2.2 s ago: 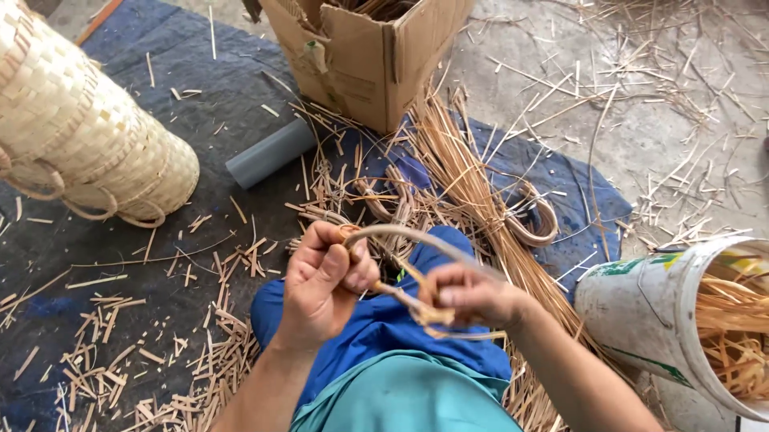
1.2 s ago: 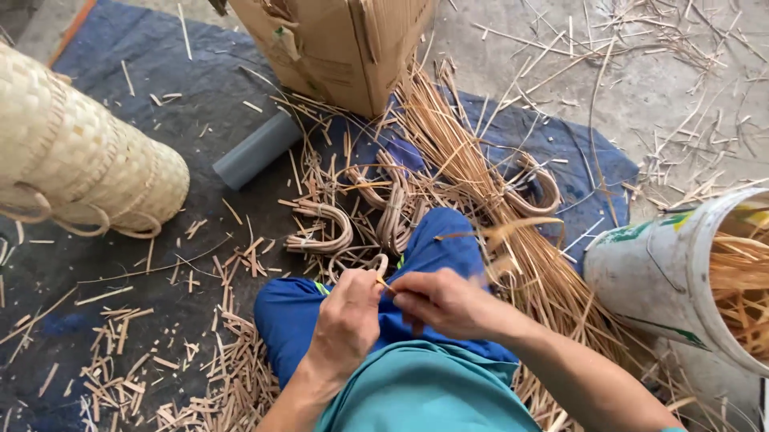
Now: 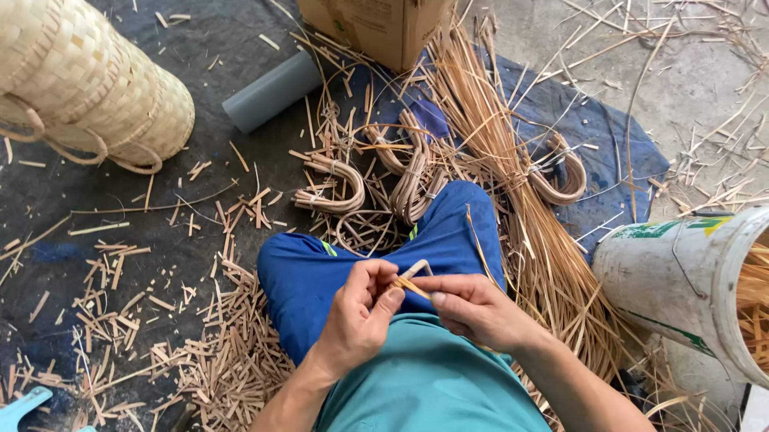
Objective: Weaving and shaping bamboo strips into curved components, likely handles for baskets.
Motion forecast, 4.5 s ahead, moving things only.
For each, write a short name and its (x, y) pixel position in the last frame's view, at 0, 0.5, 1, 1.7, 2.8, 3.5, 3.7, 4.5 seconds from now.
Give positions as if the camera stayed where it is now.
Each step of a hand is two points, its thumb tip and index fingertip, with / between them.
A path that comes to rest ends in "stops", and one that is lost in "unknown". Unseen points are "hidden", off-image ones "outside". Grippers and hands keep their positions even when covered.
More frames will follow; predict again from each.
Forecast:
U-shaped cane handle: (411, 270) (399, 232) (392, 260) (402, 283) (407, 246) (387, 237) (383, 234) (395, 253)
thin orange binding strip: (415, 288) (386, 253) (389, 274) (390, 257) (402, 235) (383, 264) (381, 260) (394, 278)
left hand: (399, 292)/(395, 274) (370, 240)/(377, 232) (365, 260)/(374, 256) (384, 289)/(387, 276) (386, 256)/(392, 244) (368, 250)/(369, 235) (362, 250)/(363, 235) (377, 258)/(379, 245)
right hand: (434, 300)/(407, 284) (399, 278)/(396, 276) (412, 289)/(403, 292) (395, 245)/(391, 242) (407, 231)/(411, 244) (406, 303)/(395, 283) (397, 291)/(393, 289) (426, 329)/(423, 314)

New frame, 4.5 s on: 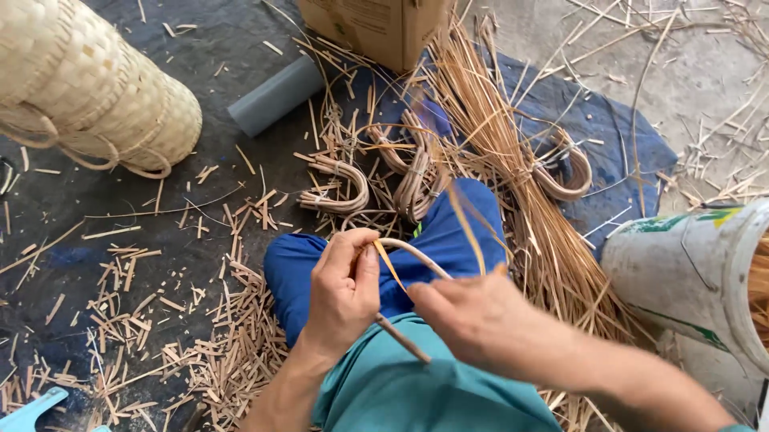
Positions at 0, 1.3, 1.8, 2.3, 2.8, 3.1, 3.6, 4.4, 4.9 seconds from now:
U-shaped cane handle: (392, 242) (391, 246) (377, 237) (394, 255) (388, 242) (362, 221) (369, 230) (386, 263) (377, 243)
thin orange binding strip: (392, 268) (435, 294) (378, 267) (388, 224) (399, 264) (375, 253) (369, 255) (382, 237) (380, 269)
left hand: (373, 248)/(376, 235) (371, 255)/(374, 247) (355, 246)/(360, 231) (377, 262)/(384, 254) (372, 249)/(374, 234) (340, 240)/(342, 220) (348, 250)/(348, 230) (369, 267)/(375, 259) (356, 252)/(363, 240)
right hand: (425, 318)/(422, 302) (398, 243)/(397, 258) (400, 313)/(404, 301) (396, 213)/(396, 210) (423, 306)/(422, 289) (405, 308)/(411, 289) (392, 291)/(384, 286) (385, 224)/(384, 227) (399, 307)/(392, 308)

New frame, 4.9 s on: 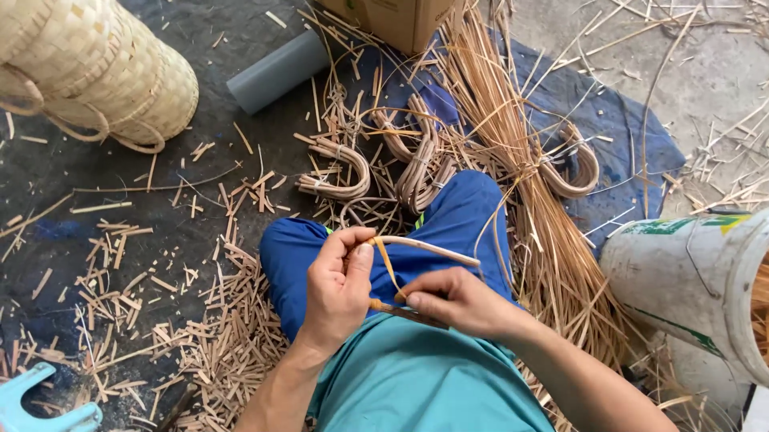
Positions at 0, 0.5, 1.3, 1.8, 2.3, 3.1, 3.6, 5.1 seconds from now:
U-shaped cane handle: (387, 240) (396, 271) (388, 269) (402, 282) (392, 266) (409, 274) (391, 261) (408, 275)
thin orange binding strip: (389, 266) (395, 262) (390, 286) (402, 253) (394, 289) (405, 290) (394, 284) (412, 253)
left hand: (366, 248)/(373, 236) (379, 270)/(383, 268) (370, 274)/(379, 262) (390, 285)/(394, 278) (376, 272)/(382, 263) (390, 276)/(397, 267) (374, 267)/(380, 258) (400, 279)/(404, 276)
right hand: (406, 305)/(399, 306) (416, 268)/(417, 257) (409, 297)/(413, 299) (407, 239)/(407, 242) (424, 317)/(411, 319) (428, 325)/(424, 315) (423, 324)/(417, 321) (418, 248)/(412, 237)

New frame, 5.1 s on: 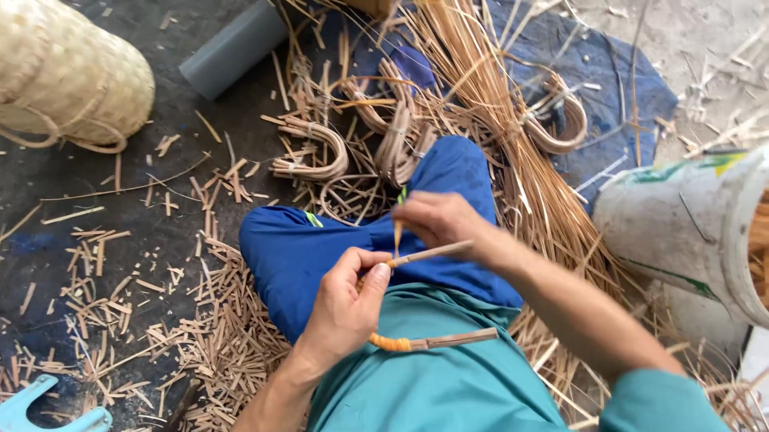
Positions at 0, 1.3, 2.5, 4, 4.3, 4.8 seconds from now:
U-shaped cane handle: (394, 262) (303, 235) (369, 267) (380, 267) (408, 274) (393, 288)
thin orange binding strip: (396, 238) (436, 82) (394, 212) (371, 272) (411, 277) (411, 281)
scissors with yellow-green handles: hidden (517, 233) (505, 248) (523, 236) stops
left hand: (386, 268)/(390, 263) (278, 230)/(278, 223) (369, 269)/(369, 262) (381, 269)/(383, 259) (408, 280)/(411, 272) (400, 293)/(401, 281)

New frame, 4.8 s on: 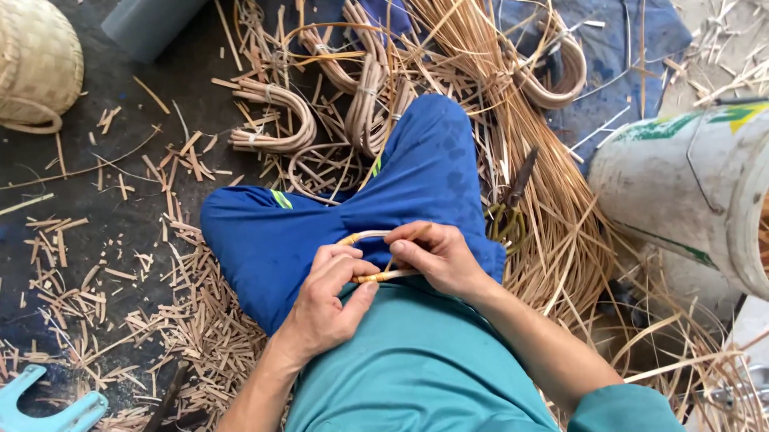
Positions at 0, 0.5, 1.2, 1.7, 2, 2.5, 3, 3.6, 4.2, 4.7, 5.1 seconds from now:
U-shaped cane handle: (367, 277) (370, 276) (370, 274) (372, 273) (372, 274) (372, 274) (375, 267) (373, 266) (382, 271) (384, 281) (372, 274)
left hand: (372, 287)/(372, 274) (373, 285)/(374, 270) (375, 281)/(375, 269) (377, 280)/(379, 266) (377, 282)/(379, 268) (378, 280)/(382, 267) (379, 274)/(382, 261) (378, 274)/(382, 261) (386, 277)/(391, 263) (388, 283)/(396, 269) (384, 275)/(381, 257)
right hand: (399, 246)/(390, 243) (406, 251)/(403, 263) (396, 259)/(400, 265) (392, 252)/(393, 262) (396, 258)/(399, 265) (398, 251)/(393, 262) (396, 256)/(390, 259) (398, 266)/(391, 254) (410, 273)/(413, 266) (409, 272)/(417, 281) (415, 289)/(412, 279)

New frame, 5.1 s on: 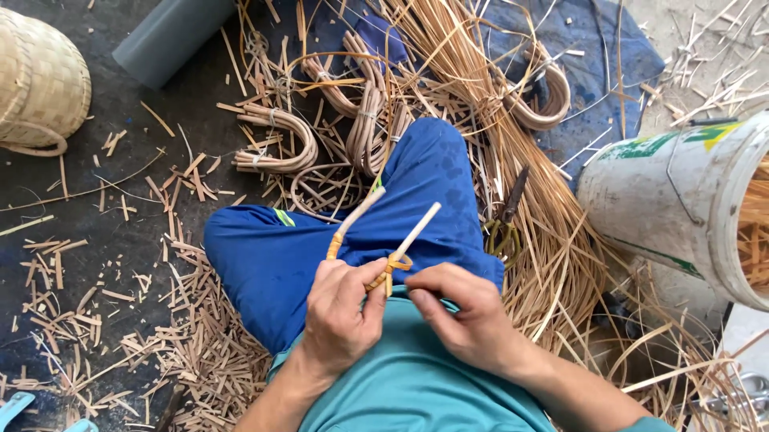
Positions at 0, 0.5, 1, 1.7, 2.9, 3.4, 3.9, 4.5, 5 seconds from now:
U-shaped cane handle: (375, 278) (389, 257) (384, 257) (404, 275) (393, 289) (390, 322) (380, 317) (386, 322) (373, 330)
thin orange binding strip: (395, 264) (399, 256) (393, 252) (410, 277) (398, 268) (397, 324) (348, 293) (364, 297) (369, 306)
left hand: (386, 280)/(383, 262) (385, 273)/(384, 252) (380, 274)/(379, 255) (397, 288)/(399, 270) (400, 292)/(392, 268) (366, 324)/(356, 292) (331, 295)/(343, 288) (349, 298)/(363, 291) (356, 320)/(353, 309)
right hand: (417, 292)/(413, 282) (397, 282)/(397, 282) (389, 280)/(391, 277) (418, 289)/(423, 282) (412, 273)/(405, 267) (398, 279)/(395, 281) (359, 283)/(364, 286) (386, 300)/(406, 288) (381, 317)/(410, 303)

